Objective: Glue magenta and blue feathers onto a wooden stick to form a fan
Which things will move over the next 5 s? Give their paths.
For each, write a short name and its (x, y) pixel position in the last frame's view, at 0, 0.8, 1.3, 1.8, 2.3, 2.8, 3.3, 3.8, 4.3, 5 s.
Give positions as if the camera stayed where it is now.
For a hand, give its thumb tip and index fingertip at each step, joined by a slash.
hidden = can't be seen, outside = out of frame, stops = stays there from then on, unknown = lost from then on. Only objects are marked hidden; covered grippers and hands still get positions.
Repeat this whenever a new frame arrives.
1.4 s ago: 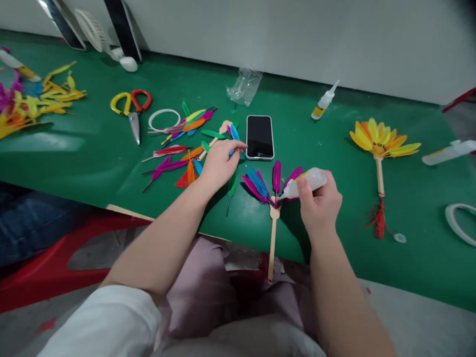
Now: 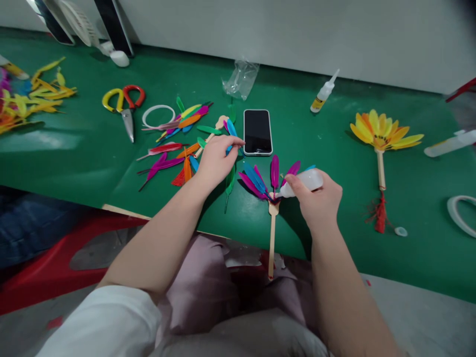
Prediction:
white glue bottle: (303, 183) (303, 183) (302, 184) (304, 183) (306, 182) (310, 175) (305, 181) (298, 184) stops
right hand: (286, 175)/(297, 185) (287, 174)/(296, 185) (289, 173)/(300, 186) (292, 171)/(302, 183) (296, 170)/(304, 177) (315, 164)/(305, 171) (298, 181)/(302, 173) (286, 185)/(298, 189) (288, 184)/(298, 187) (289, 182)/(298, 185)

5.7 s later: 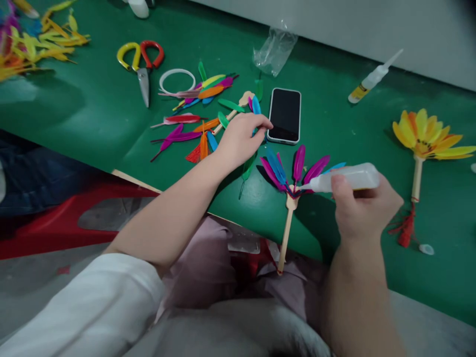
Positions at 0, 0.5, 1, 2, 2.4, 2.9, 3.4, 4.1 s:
white glue bottle: (344, 179) (417, 185) (341, 179) (328, 179) (328, 178) (337, 177) (396, 172) (330, 179)
right hand: (336, 174)/(339, 176) (365, 166)/(351, 158) (332, 174)/(334, 177) (316, 176)/(323, 176) (318, 174)/(322, 177) (325, 171)/(332, 176) (421, 165)/(377, 165) (317, 175)/(325, 181)

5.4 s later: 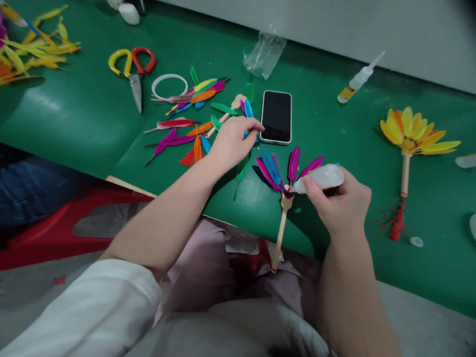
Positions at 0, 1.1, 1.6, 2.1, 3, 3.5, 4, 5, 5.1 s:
white glue bottle: (320, 179) (318, 182) (349, 173) (459, 171) (422, 154) (375, 160) (382, 156) stops
blue feather: (205, 144) (205, 144) (205, 144) (205, 144) (205, 144) (205, 144) (205, 144) (206, 154) (223, 161)
left hand: (256, 131)/(264, 131) (256, 130)/(263, 130) (256, 131)/(263, 130) (255, 129)/(262, 129) (191, 112)/(192, 108) (206, 128)/(200, 127) (207, 144)/(204, 142) (208, 135)/(208, 145) (229, 140)/(226, 147)
right hand: (304, 179)/(315, 185) (302, 181)/(311, 186) (335, 168)/(339, 166) (460, 177)/(445, 171) (376, 158)/(392, 156) (346, 165)/(360, 160) (370, 167)/(390, 157) (411, 164)/(400, 151) (314, 166)/(295, 162)

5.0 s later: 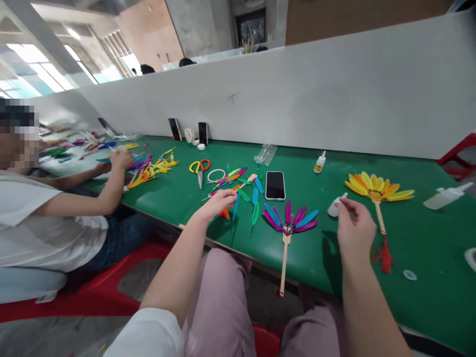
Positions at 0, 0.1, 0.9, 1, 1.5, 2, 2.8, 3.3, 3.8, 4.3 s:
blue feather: (236, 206) (244, 208) (292, 188) (287, 191) (277, 198) (280, 203) (280, 204) stops
left hand: (237, 197)/(236, 202) (246, 199)/(245, 202) (282, 282)/(275, 308) (279, 274)/(283, 310) (286, 283)/(282, 304) (281, 267)/(279, 275) (285, 265)/(292, 261) stops
right hand: (335, 204)/(335, 198) (281, 207)/(278, 207) (289, 188)/(288, 186) (284, 190)/(284, 193) (274, 194)/(279, 197) (277, 198)/(281, 201) (277, 200)/(280, 202) stops

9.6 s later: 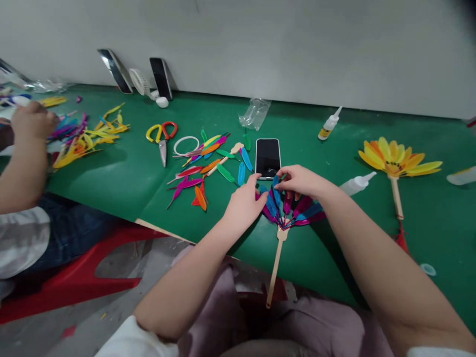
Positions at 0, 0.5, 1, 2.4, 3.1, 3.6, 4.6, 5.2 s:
blue feather: (277, 192) (277, 191) (279, 186) (307, 199) (303, 200) (303, 201) (307, 221) (252, 206)
left hand: (267, 194)/(263, 176) (265, 193)/(264, 178) (265, 193)/(266, 179) (282, 244)/(285, 239) (285, 249)/(285, 241) (284, 249)/(284, 243) (287, 218)/(305, 224) (260, 212)/(264, 231)
right hand: (274, 188)/(275, 182) (273, 182)/(279, 183) (276, 175)/(281, 177) (315, 187)/(316, 191) (309, 191)/(312, 194) (308, 191)/(313, 195) (312, 235)/(311, 224) (276, 253)/(262, 248)

